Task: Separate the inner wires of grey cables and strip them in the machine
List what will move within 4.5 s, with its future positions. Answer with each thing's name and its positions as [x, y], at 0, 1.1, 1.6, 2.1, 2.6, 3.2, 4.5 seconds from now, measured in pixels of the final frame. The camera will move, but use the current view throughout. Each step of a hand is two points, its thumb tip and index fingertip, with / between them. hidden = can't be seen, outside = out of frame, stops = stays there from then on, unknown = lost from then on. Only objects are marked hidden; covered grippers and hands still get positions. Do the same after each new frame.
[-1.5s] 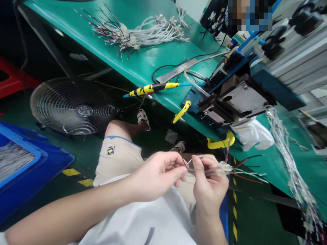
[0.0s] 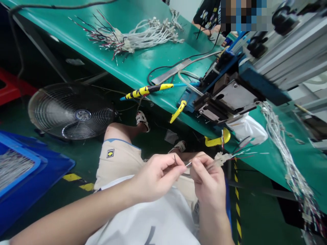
grey cable with coloured inner wires: [184, 170] [186, 165] [191, 163] [193, 157] [186, 142] [186, 139] [189, 139]
small bunch of grey cables: [220, 159] [225, 152] [235, 154] [236, 151] [230, 155] [226, 156] [227, 160]
left hand: [185, 167]/[183, 174] [192, 160]/[187, 171] [201, 158]/[194, 168] [205, 152]/[198, 163] [219, 109]/[215, 120] [214, 105]/[215, 117] [216, 111]/[215, 123]
right hand: [195, 159]/[195, 169] [203, 152]/[193, 150] [206, 152]/[201, 152] [211, 148]/[203, 144] [206, 152]/[199, 151] [202, 154]/[195, 153] [203, 157]/[196, 157]

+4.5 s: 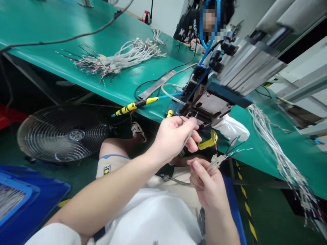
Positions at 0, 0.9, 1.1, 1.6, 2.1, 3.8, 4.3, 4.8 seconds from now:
grey cable with coloured inner wires: [181, 146] [182, 170] [178, 169] [180, 169] [180, 170] [137, 64] stops
small bunch of grey cables: [216, 162] [229, 159] [234, 159] [231, 162] [233, 163] hidden [205, 157] [208, 161]
left hand: [197, 119]/[198, 130] [196, 168]/[195, 173] [187, 162]/[190, 160] [190, 165]/[189, 177] [196, 171]/[194, 189] unknown
right hand: [194, 162]/[188, 163] [198, 159]/[197, 164] [201, 157]/[200, 162] [196, 161]/[195, 165] [196, 161]/[196, 166] unknown

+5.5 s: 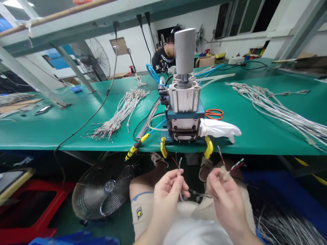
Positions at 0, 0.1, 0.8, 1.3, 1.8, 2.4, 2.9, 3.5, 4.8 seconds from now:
grey cable with coloured inner wires: [180, 185] [184, 186] [192, 188] [192, 189] [191, 190] [189, 190] [189, 191] [188, 193] [192, 188]
small bunch of grey cables: [224, 174] [225, 178] [210, 184] [209, 187] [208, 187] [211, 187] [211, 189] [211, 195] [243, 186]
left hand: [183, 175]/[183, 172] [189, 179]/[187, 177] [189, 186]/[196, 185] [177, 190]/[179, 183] [176, 192]/[181, 190] [175, 180]/[166, 204] [180, 189]/[182, 178] [189, 191]/[187, 195] [197, 183]/[198, 187]
right hand: [211, 173]/[209, 176] [208, 173]/[208, 177] [194, 181]/[189, 185] [194, 184]/[190, 187] [192, 187]/[186, 187] [192, 192]/[189, 189] [193, 191]/[188, 189] [191, 195]/[185, 192] [220, 172]/[205, 176]

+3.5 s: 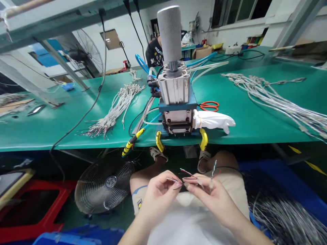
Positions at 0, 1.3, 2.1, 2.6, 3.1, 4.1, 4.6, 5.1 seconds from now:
grey cable with coloured inner wires: [183, 184] [187, 179] [193, 184] [191, 184] [191, 182] [191, 183] [191, 185] [194, 185]
small bunch of grey cables: [205, 184] [235, 175] [220, 171] [228, 168] [218, 170] [216, 171] [216, 173] [216, 170]
left hand: [183, 182]/[182, 186] [191, 174]/[193, 178] [197, 177]/[197, 180] [192, 176]/[195, 182] [192, 177]/[193, 185] [192, 181]/[191, 185] [196, 184]/[193, 188] [198, 187]/[197, 186]
right hand: [186, 186]/[180, 183] [213, 163]/[199, 167] [195, 171]/[196, 175] [207, 159]/[208, 162] [193, 175]/[194, 171] [204, 186]/[195, 171] [192, 178]/[193, 177] [195, 172]/[200, 182]

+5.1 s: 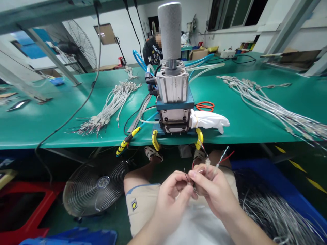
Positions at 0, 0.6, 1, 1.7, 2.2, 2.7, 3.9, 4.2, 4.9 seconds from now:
grey cable with coloured inner wires: [190, 184] [187, 184] [185, 182] [184, 182] [183, 184] [183, 184] [183, 182] [187, 184] [184, 183]
left hand: [193, 186]/[192, 185] [190, 179]/[187, 183] [187, 175]/[185, 183] [187, 175]/[185, 183] [186, 176]/[181, 185] [183, 176]/[184, 184] [186, 177]/[182, 182] [186, 180]/[185, 186] [187, 175]/[185, 181]
right hand: [191, 171]/[196, 181] [191, 170]/[188, 175] [189, 170]/[187, 178] [186, 172]/[187, 181] [185, 171]/[183, 177] [188, 170]/[190, 178] [193, 165]/[190, 168] [192, 164]/[192, 171] [189, 170]/[189, 176]

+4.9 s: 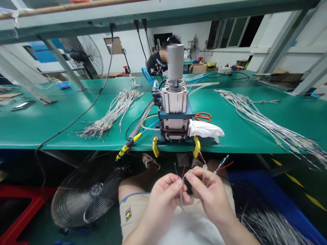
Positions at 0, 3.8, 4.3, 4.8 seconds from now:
small bunch of grey cables: [209, 173] hidden hidden [202, 175]

